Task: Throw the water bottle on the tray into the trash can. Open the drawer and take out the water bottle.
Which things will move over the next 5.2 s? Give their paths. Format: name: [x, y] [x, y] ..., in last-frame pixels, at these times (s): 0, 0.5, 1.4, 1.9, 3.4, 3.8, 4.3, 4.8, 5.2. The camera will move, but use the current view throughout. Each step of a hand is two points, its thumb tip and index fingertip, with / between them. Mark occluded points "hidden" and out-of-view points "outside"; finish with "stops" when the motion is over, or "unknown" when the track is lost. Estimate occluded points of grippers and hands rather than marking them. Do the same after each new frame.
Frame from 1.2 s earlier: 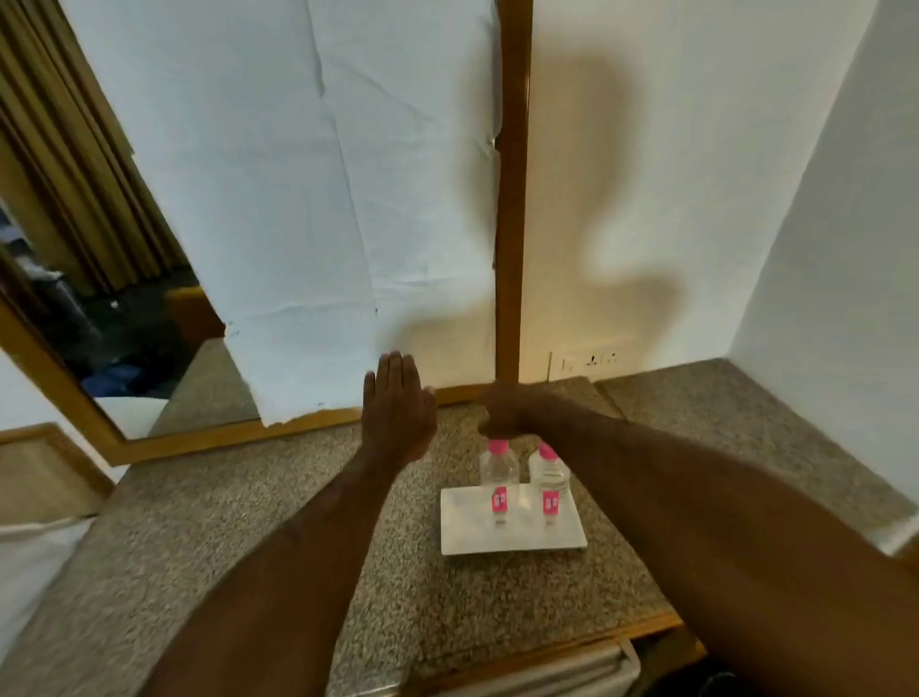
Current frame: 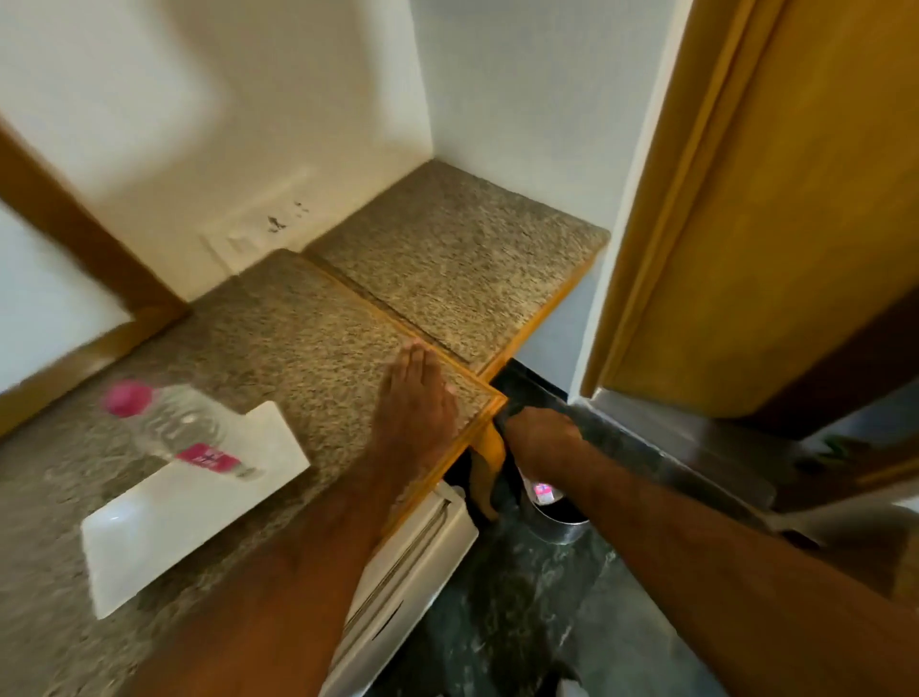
clear water bottle with pink cap: [541, 486] [549, 477] [571, 501] stops
white mini fridge door: [409, 589] [409, 589] [384, 600] [376, 612] [570, 592] [559, 590] [559, 590] [559, 590] [566, 615]
clear water bottle with pink cap: hidden hidden hidden hidden [498, 575] [492, 586] [483, 603] [470, 626] [436, 666]
clear water bottle with pink cap: hidden hidden hidden hidden [519, 585] [517, 574] [538, 568] [571, 557] [529, 607]
left hand: [445, 392]/[425, 366] [455, 376]/[435, 351] outside/[321, 664] outside/[318, 673] [483, 594]/[489, 569] [493, 578]/[498, 566] [488, 593]/[495, 584] [469, 631]/[452, 618] [436, 666]/[411, 653]
right hand: [526, 450]/[522, 448] [555, 475]/[554, 466] [366, 664]/[360, 628] [379, 663]/[367, 634] [564, 608]/[585, 575] [504, 603]/[504, 576] [514, 608]/[513, 589] [586, 572]/[580, 557] [591, 559]/[557, 552]

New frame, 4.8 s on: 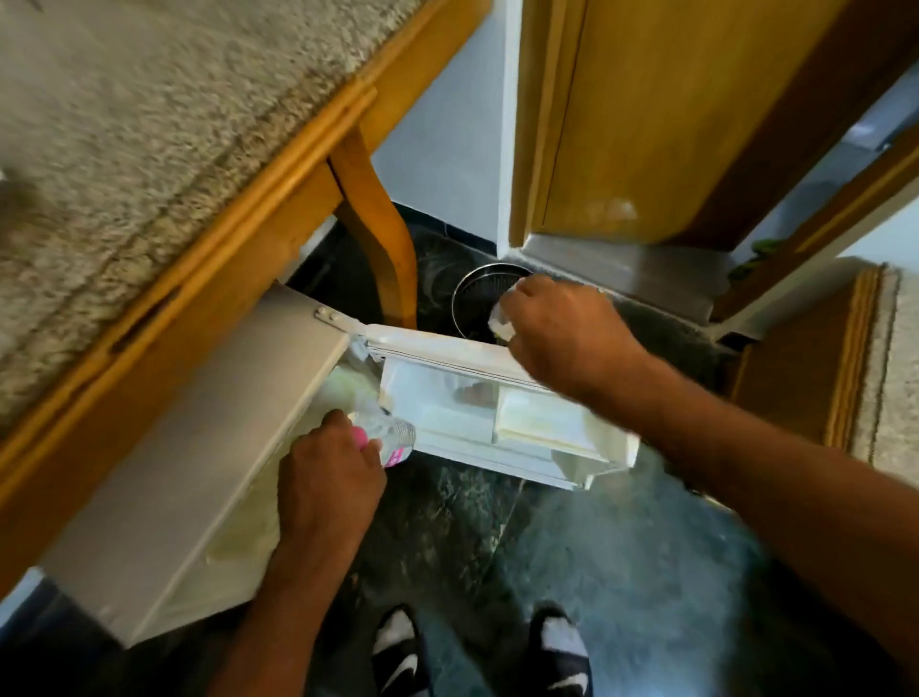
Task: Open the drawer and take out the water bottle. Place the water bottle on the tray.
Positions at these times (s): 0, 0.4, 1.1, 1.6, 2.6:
white mini fridge door: [495, 407] [512, 419] [337, 532] [269, 490] hidden
clear water bottle with pink cap: [382, 437] [339, 492] [178, 605] [145, 599] hidden
clear water bottle with pink cap: [504, 319] [460, 405] [401, 522] [333, 511] hidden
left hand: [380, 441]/[356, 434] [338, 490]/[302, 485] [157, 601]/[118, 606] [131, 596]/[82, 591] unknown
right hand: [525, 328]/[515, 313] [533, 349]/[492, 356] [365, 500]/[360, 488] [289, 482]/[296, 479] unknown

